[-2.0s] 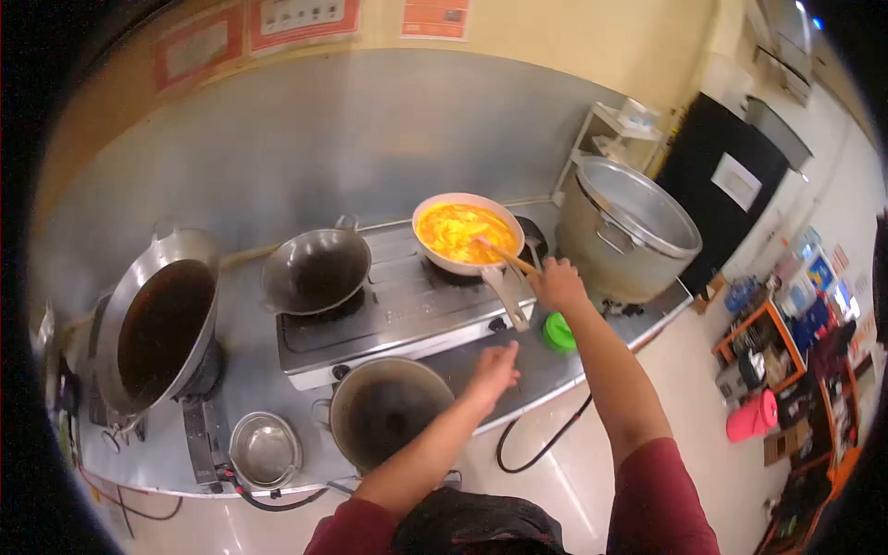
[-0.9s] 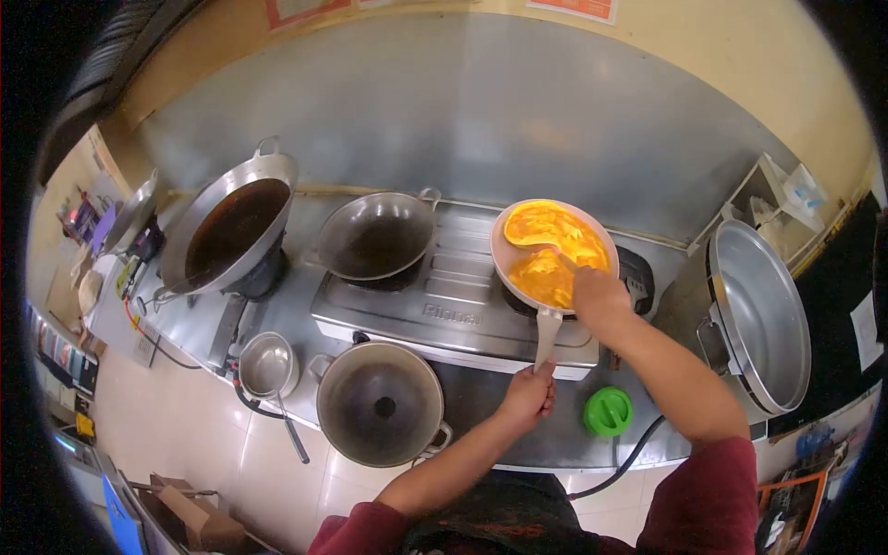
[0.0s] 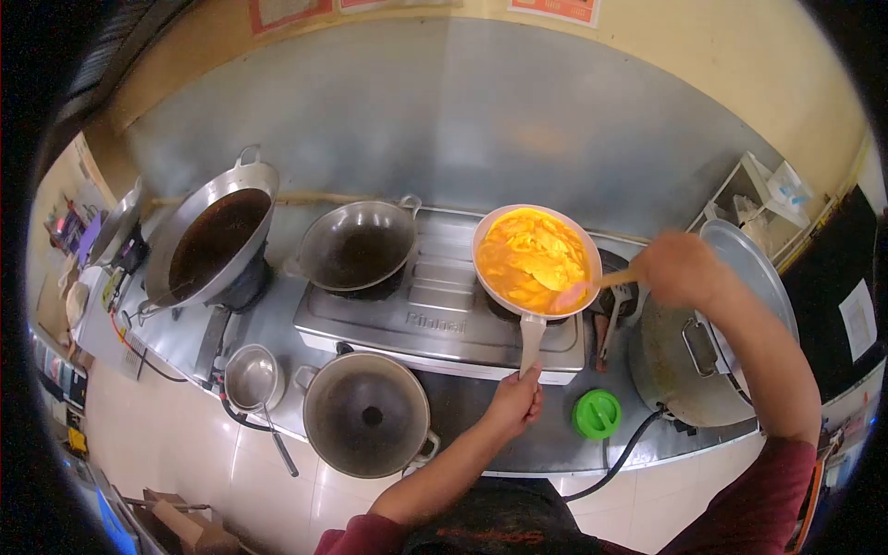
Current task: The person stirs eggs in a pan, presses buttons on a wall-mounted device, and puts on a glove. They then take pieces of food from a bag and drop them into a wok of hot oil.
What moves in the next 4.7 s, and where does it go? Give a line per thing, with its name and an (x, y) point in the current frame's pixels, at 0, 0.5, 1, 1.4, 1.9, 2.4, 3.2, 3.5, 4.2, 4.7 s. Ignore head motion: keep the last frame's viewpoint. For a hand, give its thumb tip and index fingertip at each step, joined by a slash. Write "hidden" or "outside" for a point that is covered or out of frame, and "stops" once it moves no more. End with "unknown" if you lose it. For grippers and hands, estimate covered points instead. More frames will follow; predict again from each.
pink spatula with wooden handle: (602, 283) (575, 266) (609, 241) (587, 243) (592, 265) (577, 299) (603, 261) (576, 279) (559, 299) (558, 264)
right hand: (657, 280)/(653, 276) (602, 290)/(603, 281) (637, 260)/(638, 258) (599, 244)/(607, 245) (618, 272)/(628, 269) (618, 325)/(617, 310) (619, 263)/(620, 264) (591, 285)/(599, 291) (594, 335)/(602, 320) (594, 284)/(596, 278)

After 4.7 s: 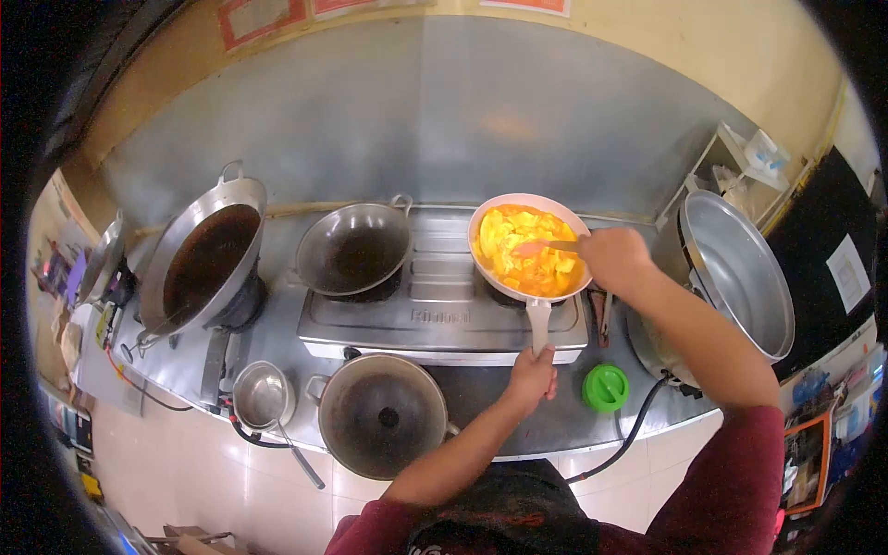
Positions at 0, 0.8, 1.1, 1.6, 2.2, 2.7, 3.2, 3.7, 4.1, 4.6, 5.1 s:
pink spatula with wooden handle: (558, 246) (558, 220) (571, 244) (573, 269) (589, 222) (576, 258) (583, 296) (560, 258) (531, 230) (574, 231) (557, 240)
right hand: (595, 260)/(595, 254) (577, 223)/(575, 220) (613, 240)/(604, 232) (605, 289)/(602, 277) (608, 235)/(612, 237) (605, 269)/(605, 266) (620, 321)/(610, 296) (608, 273)/(602, 267) (546, 250)/(548, 248) (587, 234)/(593, 236) (596, 238)/(592, 231)

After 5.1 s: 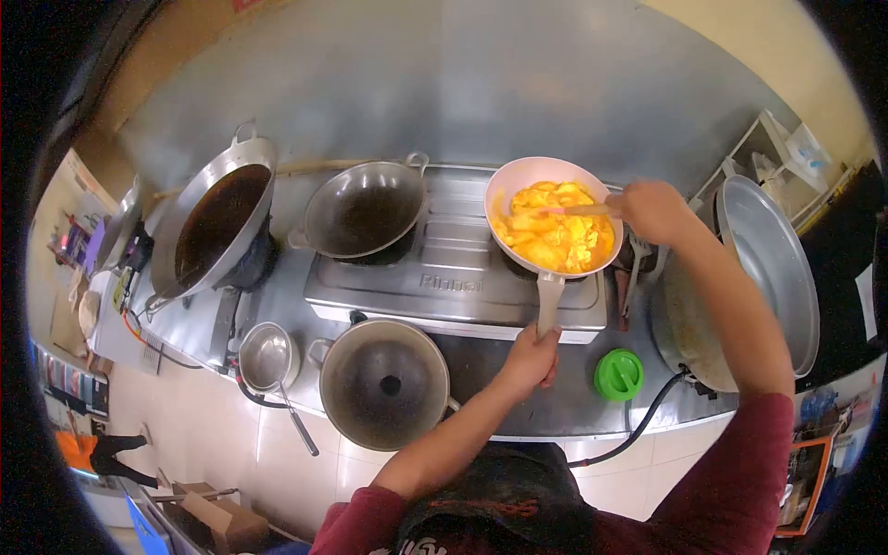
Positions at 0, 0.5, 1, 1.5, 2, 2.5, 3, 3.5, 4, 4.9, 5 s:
pink spatula with wooden handle: (580, 211) (585, 235) (616, 201) (600, 240) (610, 284) (603, 267) (558, 201) (603, 200) (585, 207) (639, 223) (631, 237)
right hand: (624, 213)/(620, 205) (615, 262)/(614, 256) (634, 213)/(637, 215) (626, 255)/(630, 253) (646, 310)/(645, 296) (649, 289)/(650, 285) (575, 220)/(577, 218) (616, 216)/(619, 215) (615, 213)/(610, 206) (682, 219)/(677, 218) (669, 234)/(660, 229)

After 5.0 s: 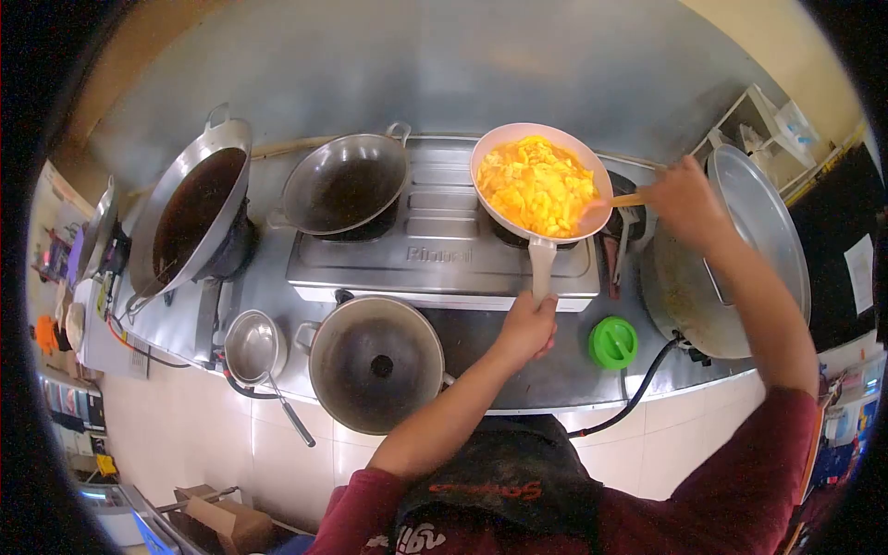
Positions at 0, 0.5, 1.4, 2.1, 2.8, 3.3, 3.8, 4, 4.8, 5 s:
pink spatula with wooden handle: (626, 201) (632, 167) (609, 240) (611, 169) (545, 149) (586, 193) (615, 233) (580, 189) (556, 164) (618, 155)
right hand: (665, 198)/(656, 193) (652, 179)/(658, 183) (650, 270)/(649, 251) (631, 177)/(634, 179) (578, 135)/(566, 129) (620, 208)/(618, 204) (651, 248)/(646, 235) (613, 214)/(611, 196) (585, 180)/(586, 181) (639, 167)/(641, 164)

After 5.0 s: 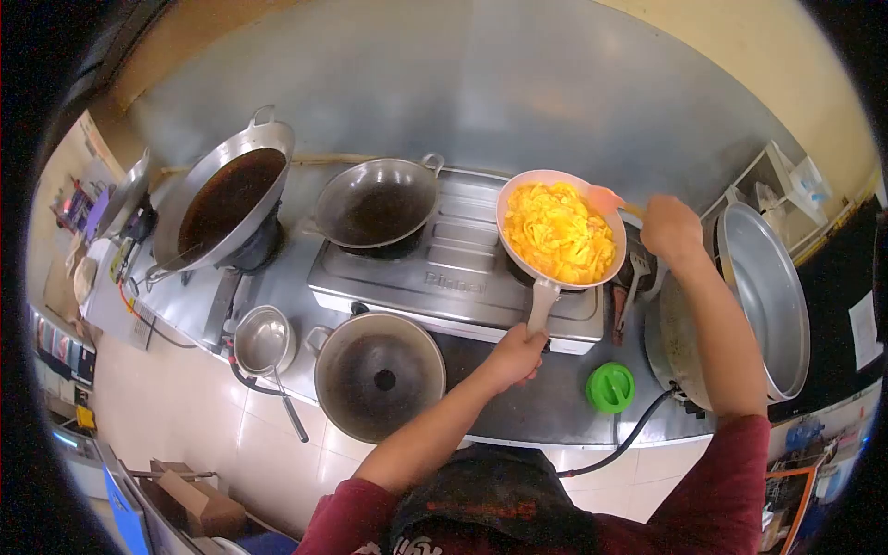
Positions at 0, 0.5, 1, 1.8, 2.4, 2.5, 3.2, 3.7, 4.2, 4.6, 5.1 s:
pink spatula with wooden handle: (630, 208) (585, 192) (604, 268) (605, 239) (626, 234) (644, 224) (614, 261) (636, 255) (603, 220) (588, 211) (601, 280)
right hand: (648, 220)/(650, 217) (605, 200)/(602, 193) (635, 296)/(633, 282) (636, 260)/(631, 254) (656, 249)/(656, 247) (669, 235)/(669, 233) (628, 276)/(634, 274) (671, 289)/(668, 268) (613, 237)/(616, 239) (614, 222)/(613, 215) (629, 311)/(628, 298)

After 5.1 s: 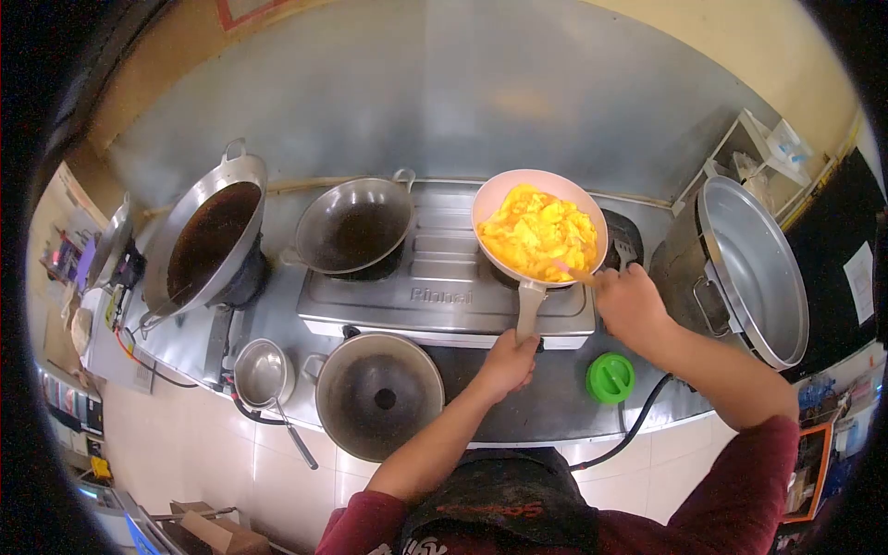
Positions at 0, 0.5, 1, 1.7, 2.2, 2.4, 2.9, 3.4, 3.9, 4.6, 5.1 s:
pink spatula with wooden handle: (583, 276) (579, 272) (564, 258) (607, 210) (586, 247) (581, 248) (579, 278) (603, 258) (578, 271) (581, 201) (567, 228)
right hand: (615, 303)/(612, 290) (624, 284)/(626, 280) (607, 280)/(607, 274) (620, 211)/(630, 208) (601, 253)/(608, 257) (609, 270)/(609, 263) (610, 314)/(604, 290) (636, 268)/(624, 255) (610, 281)/(606, 273) (602, 215)/(601, 211) (606, 231)/(592, 220)

